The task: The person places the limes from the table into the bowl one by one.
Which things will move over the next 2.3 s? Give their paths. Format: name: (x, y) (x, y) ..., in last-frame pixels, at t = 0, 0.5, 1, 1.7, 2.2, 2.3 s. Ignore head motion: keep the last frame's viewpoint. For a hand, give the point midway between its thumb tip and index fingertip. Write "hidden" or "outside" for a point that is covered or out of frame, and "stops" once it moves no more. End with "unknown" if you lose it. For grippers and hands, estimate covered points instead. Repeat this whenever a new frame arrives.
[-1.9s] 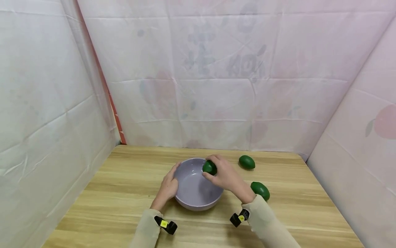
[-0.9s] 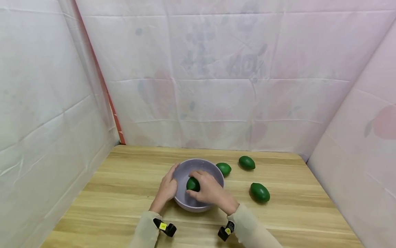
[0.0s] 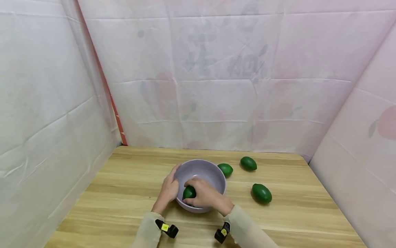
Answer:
right hand: (189, 196) (188, 196) (188, 192) (199, 173) (221, 165) (226, 166)

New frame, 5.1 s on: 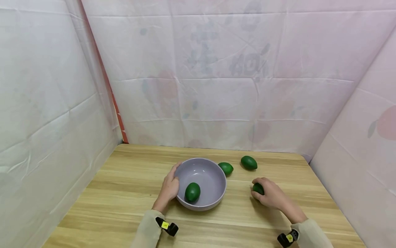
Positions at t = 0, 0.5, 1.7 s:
green lime: (260, 189) (259, 189) (254, 178)
right hand: (260, 191) (260, 190) (254, 178)

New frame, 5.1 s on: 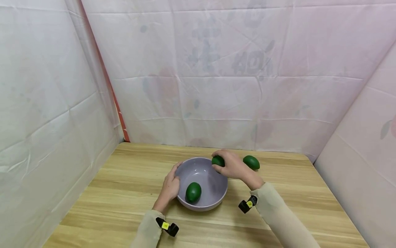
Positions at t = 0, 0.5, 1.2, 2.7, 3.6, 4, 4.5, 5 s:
green lime: (218, 162) (211, 163) (203, 163) (192, 169) (190, 181) stops
right hand: (218, 163) (210, 164) (203, 164) (192, 168) (194, 173) (195, 172) (197, 168) (207, 160)

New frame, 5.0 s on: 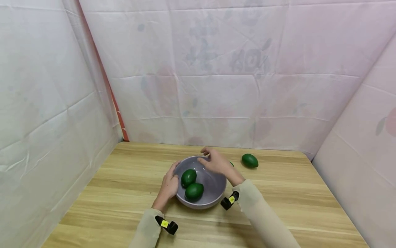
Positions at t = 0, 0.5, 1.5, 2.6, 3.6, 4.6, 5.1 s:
green lime: (231, 164) (231, 164) (231, 164) (224, 164) (227, 163) (230, 160) (230, 156)
right hand: (205, 158) (220, 155) (229, 162) (226, 165) (230, 164) (233, 161) (232, 157)

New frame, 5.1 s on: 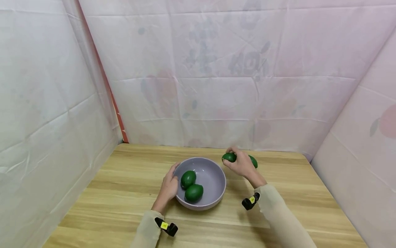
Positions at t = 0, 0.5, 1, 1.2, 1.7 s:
green lime: (230, 158) (225, 158) (220, 163) (218, 168) (214, 176)
right hand: (231, 158) (226, 158) (221, 165) (218, 170) (215, 178)

